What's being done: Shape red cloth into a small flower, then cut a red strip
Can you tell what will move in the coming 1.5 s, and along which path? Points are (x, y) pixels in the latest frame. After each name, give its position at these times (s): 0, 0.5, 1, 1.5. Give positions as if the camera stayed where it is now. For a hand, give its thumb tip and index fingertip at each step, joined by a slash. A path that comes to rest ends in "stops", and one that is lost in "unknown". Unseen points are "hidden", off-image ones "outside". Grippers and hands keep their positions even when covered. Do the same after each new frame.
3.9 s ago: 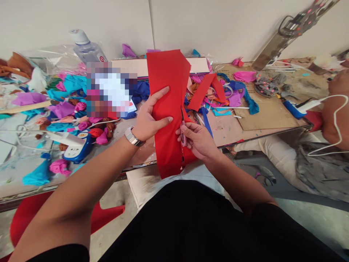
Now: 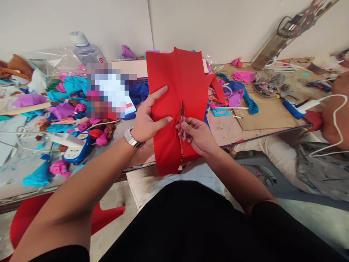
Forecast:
left hand: (173, 123)/(167, 89) (171, 118)/(166, 89) (171, 118)/(166, 91) (166, 113)/(163, 90)

